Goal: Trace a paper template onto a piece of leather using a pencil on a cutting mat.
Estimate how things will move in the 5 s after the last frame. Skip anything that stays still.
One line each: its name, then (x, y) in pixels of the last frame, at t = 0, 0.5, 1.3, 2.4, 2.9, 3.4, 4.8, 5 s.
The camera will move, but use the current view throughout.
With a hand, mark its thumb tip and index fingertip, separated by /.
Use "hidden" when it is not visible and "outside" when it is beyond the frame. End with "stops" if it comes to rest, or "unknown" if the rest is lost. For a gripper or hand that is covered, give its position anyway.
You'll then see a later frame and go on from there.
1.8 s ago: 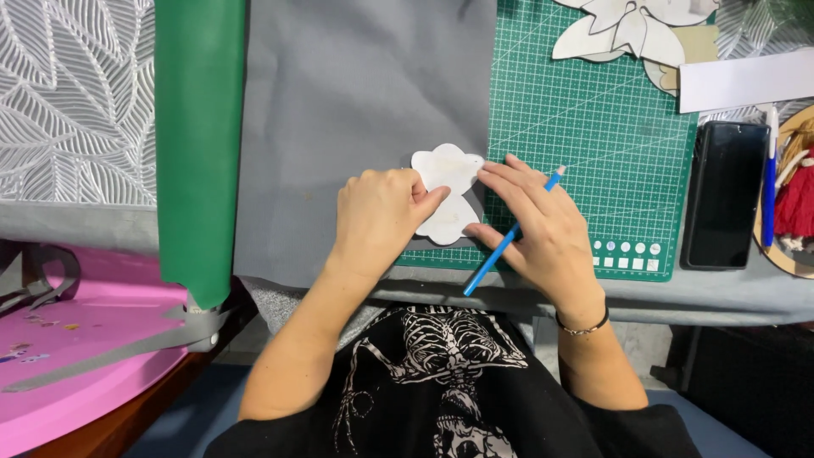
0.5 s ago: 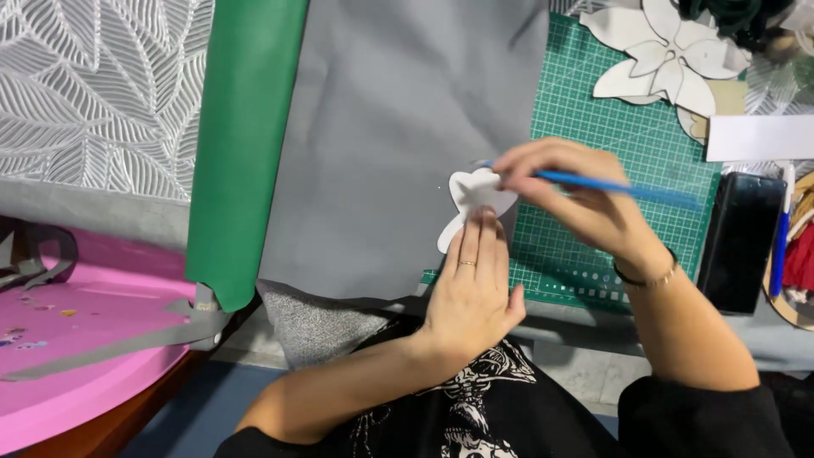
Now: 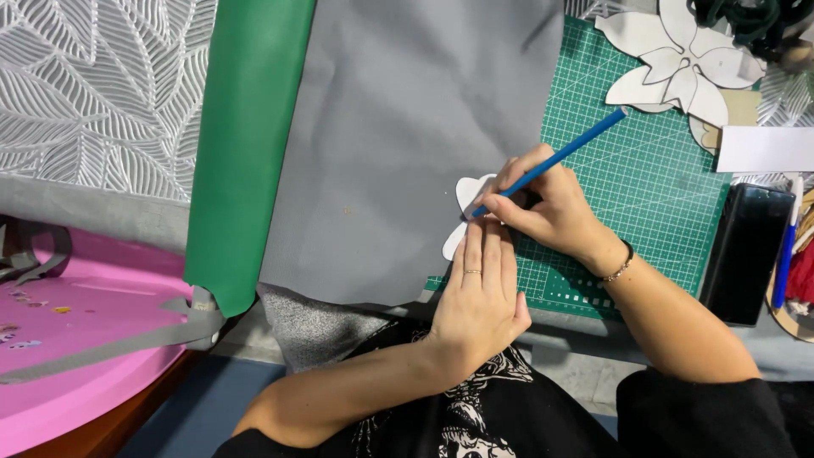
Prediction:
blue pencil: (547, 164) (549, 173) (554, 171) (554, 168) (555, 169) (558, 164) (561, 178) (562, 179)
left hand: (521, 290)/(506, 230) (520, 288)/(506, 228) (508, 281)/(504, 225) (495, 237)/(498, 218) (497, 237)/(501, 213) (490, 236)/(497, 214) stops
right hand: (485, 199)/(504, 181) (483, 200)/(502, 189) (488, 195)/(510, 183) (480, 185)/(503, 177) (480, 182)/(503, 177) (485, 174)/(507, 169) stops

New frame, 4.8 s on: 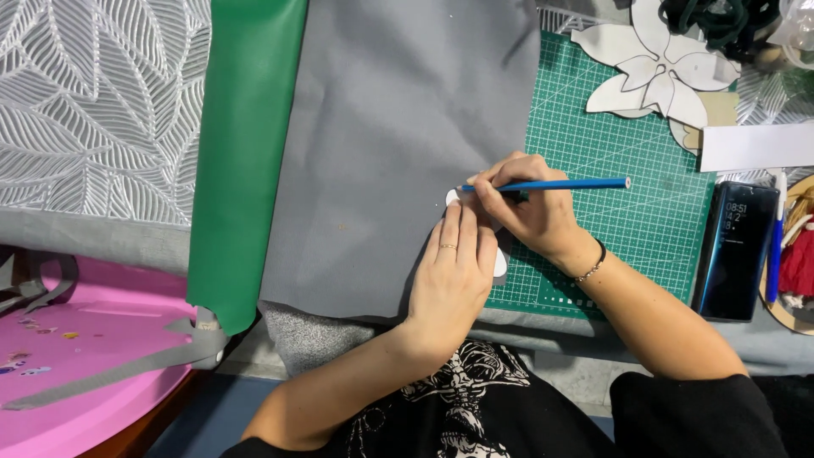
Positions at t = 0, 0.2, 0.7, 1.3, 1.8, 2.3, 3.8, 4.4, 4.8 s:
blue pencil: (543, 186) (544, 187) (550, 194) (557, 186) (559, 188) (558, 190) (572, 210) (546, 191) (573, 203)
left hand: (481, 241)/(481, 225) (480, 240)/(481, 224) (483, 242)/(482, 225) (481, 256)/(483, 225) (480, 257)/(482, 226) (478, 257)/(488, 220) (476, 259)/(493, 212) (479, 260)/(490, 224) (478, 260)/(494, 216)
right hand: (474, 185)/(497, 182) (474, 184)/(498, 183) (483, 183)/(504, 186) (491, 187)/(513, 186) (492, 185)/(512, 185) (494, 184)/(515, 184) (512, 192)/(529, 202) (488, 184)/(504, 186) (510, 192)/(526, 195)

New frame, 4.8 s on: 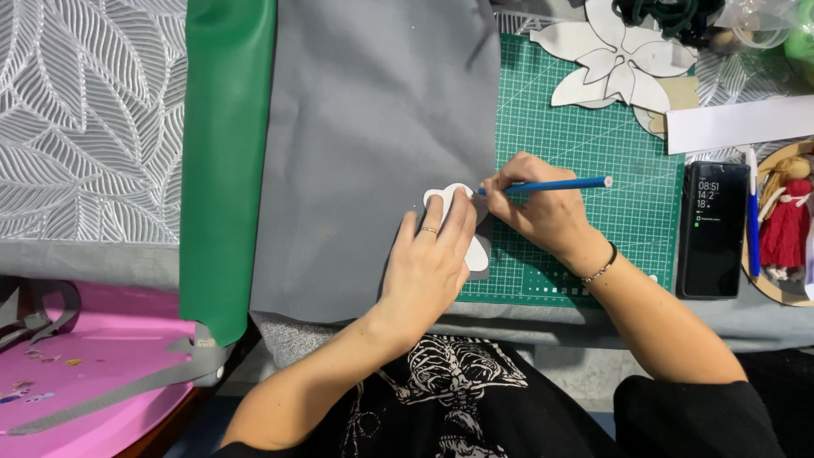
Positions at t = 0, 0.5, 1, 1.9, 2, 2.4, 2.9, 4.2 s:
blue pencil: (543, 187) (550, 192) (555, 192) (562, 191) (562, 191) (558, 187) (550, 183) (561, 200)
right hand: (483, 182)/(499, 183) (490, 186)/(507, 187) (494, 190)/(510, 190) (502, 189)/(520, 191) (502, 189)/(519, 192) (500, 188)/(517, 189) (493, 183)/(509, 184) (502, 215)/(522, 209)

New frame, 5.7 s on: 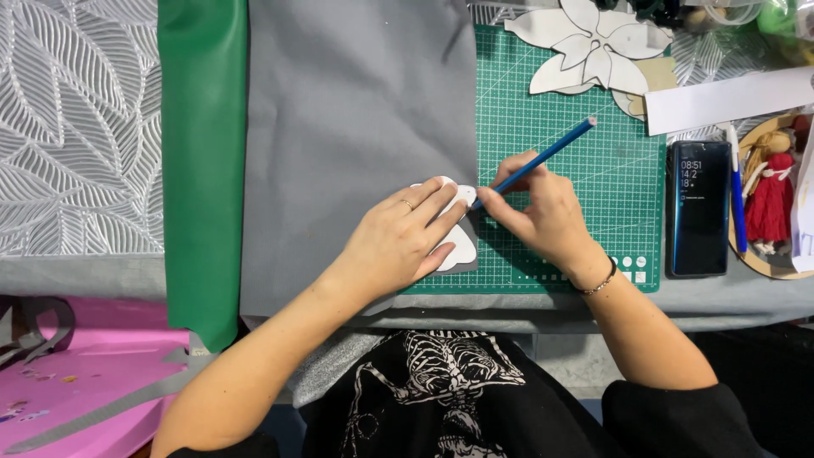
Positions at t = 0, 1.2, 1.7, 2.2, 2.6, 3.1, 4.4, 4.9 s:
blue pencil: (533, 164) (544, 146) (536, 158) (510, 200) (538, 178) (523, 190) (568, 220) (528, 228)
left hand: (458, 244)/(466, 202) (456, 247)/(471, 200) (456, 246)/(470, 200) (458, 246)/(466, 202) (460, 246)/(467, 201) (460, 246)/(468, 202) (450, 257)/(459, 237) (446, 258)/(460, 237)
right hand: (485, 190)/(504, 181) (489, 169)/(512, 161) (486, 179)/(507, 173) (470, 205)/(484, 198) (485, 187)/(500, 184) (479, 197)/(490, 193) (503, 221)/(520, 212) (472, 224)/(489, 220)

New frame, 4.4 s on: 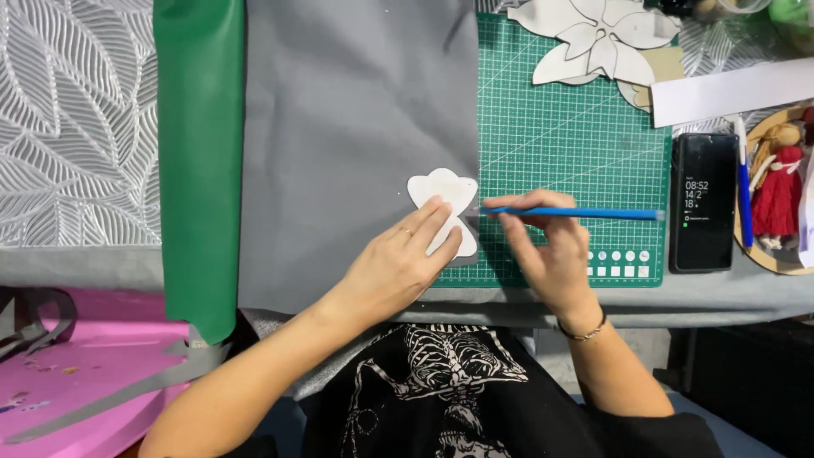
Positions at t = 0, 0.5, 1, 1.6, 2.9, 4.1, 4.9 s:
blue pencil: (570, 212) (529, 221) (519, 236) (528, 244) (516, 261) (522, 246) (498, 265)
left hand: (450, 250)/(459, 229) (446, 251)/(460, 230) (440, 256)/(463, 236) (442, 255)/(465, 241) (448, 263)/(465, 246) (439, 250)/(454, 241) (436, 248)/(448, 247)
right hand: (503, 213)/(520, 204) (472, 217)/(489, 212) (469, 228)/(478, 225) (476, 237)/(483, 232) (474, 260)/(478, 255) (461, 256)/(480, 244) (439, 264)/(451, 258)

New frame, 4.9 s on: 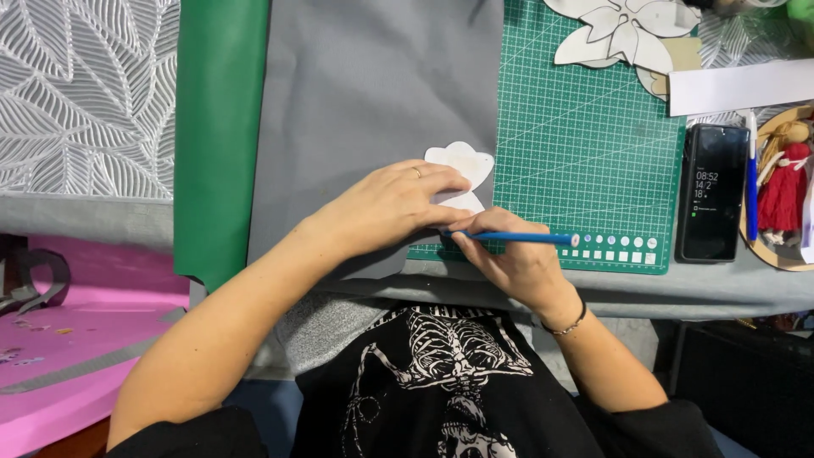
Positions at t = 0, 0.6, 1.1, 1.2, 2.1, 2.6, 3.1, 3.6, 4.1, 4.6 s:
blue pencil: (513, 237) (528, 198) (527, 194) (526, 196) (508, 248) (534, 192) (520, 202) (513, 208) (500, 223) (498, 233)
left hand: (450, 219)/(462, 219) (443, 216)/(464, 224) (441, 214)/(464, 225) (440, 213)/(463, 225) (439, 217)/(461, 221) (440, 225)/(459, 142) (439, 223)/(455, 132) (436, 224)/(454, 133) (430, 222)/(455, 135) (437, 197)/(473, 135)
right hand: (454, 234)/(466, 228) (480, 222)/(496, 210) (482, 218)/(499, 207) (479, 220)/(495, 209) (459, 242)/(469, 238) (472, 188)/(498, 184) (456, 189)/(480, 188) (448, 195)/(469, 196) (436, 211)/(458, 210) (433, 218)/(453, 219)

